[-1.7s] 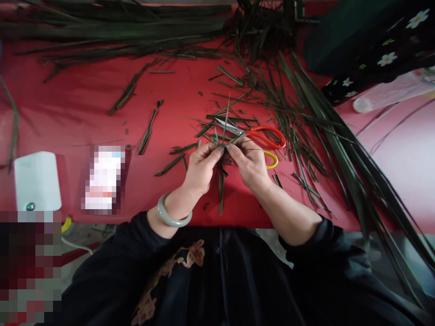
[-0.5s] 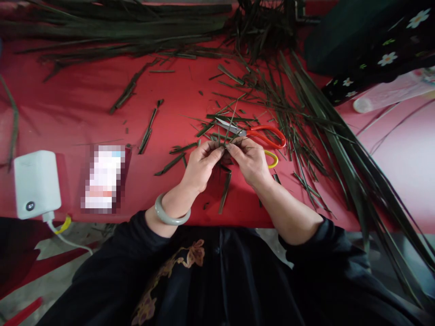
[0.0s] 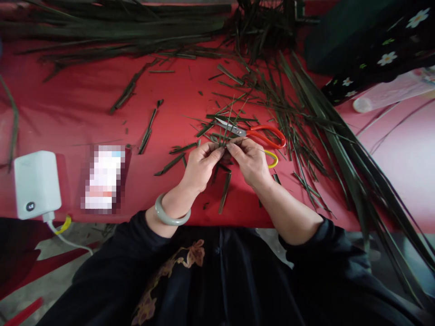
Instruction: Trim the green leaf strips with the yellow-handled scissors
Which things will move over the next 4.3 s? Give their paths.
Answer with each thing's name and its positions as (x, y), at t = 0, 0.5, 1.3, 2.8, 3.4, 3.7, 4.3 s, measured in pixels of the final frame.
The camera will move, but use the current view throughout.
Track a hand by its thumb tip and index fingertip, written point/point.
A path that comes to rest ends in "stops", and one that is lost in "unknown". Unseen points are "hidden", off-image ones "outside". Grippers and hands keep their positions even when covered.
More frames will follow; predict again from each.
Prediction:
woven green leaf strips: (224, 145) (223, 145) (221, 145) (220, 146) (218, 145) stops
right hand: (226, 143)/(228, 147) (227, 143)/(228, 149) (226, 144)/(226, 147) (221, 153)/(216, 153) (224, 153)/(221, 155) (223, 155)/(220, 158) (227, 152)/(224, 153)

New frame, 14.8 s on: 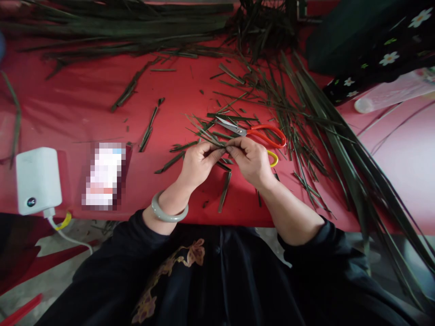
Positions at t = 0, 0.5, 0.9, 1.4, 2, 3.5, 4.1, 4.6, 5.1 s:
woven green leaf strips: (222, 145) (223, 145) (222, 146) (221, 145) (225, 146) (208, 137) (196, 128) (181, 121) (180, 121)
scissors with yellow and red handles: (251, 136) (251, 136) (251, 136) (251, 136) (251, 136) (250, 137) (278, 117) (241, 158) (235, 163)
left hand: (226, 150)/(226, 152) (225, 151)/(223, 155) (225, 152)/(223, 156) (226, 151)/(223, 157) (227, 152)/(226, 155) (212, 139)/(210, 144) (196, 129)/(198, 133) (184, 124)/(183, 129) (183, 124)/(186, 133)
right hand: (228, 147)/(223, 146) (229, 147)/(225, 145) (228, 148)/(225, 148) (228, 148)/(224, 148) (231, 146)/(227, 146) (252, 150)/(256, 133) (259, 140)/(273, 106) (234, 172)/(234, 147) (232, 172)/(230, 152)

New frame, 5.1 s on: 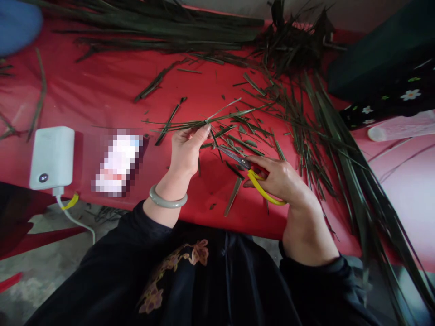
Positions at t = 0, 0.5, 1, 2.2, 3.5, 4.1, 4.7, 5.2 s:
scissors with yellow and red handles: (251, 170) (252, 168) (247, 166) (244, 164) stops
left hand: (208, 125)/(208, 134) (202, 120)/(205, 126) (206, 125)/(208, 127) (202, 122)/(202, 131) (205, 124)/(204, 131) (206, 125)/(205, 130) (208, 126)/(207, 131) (209, 127)/(208, 132)
right hand: (244, 178)/(244, 158) (243, 179)/(245, 154) (238, 175)/(241, 152) (234, 172)/(240, 152) (238, 169)/(241, 151) stops

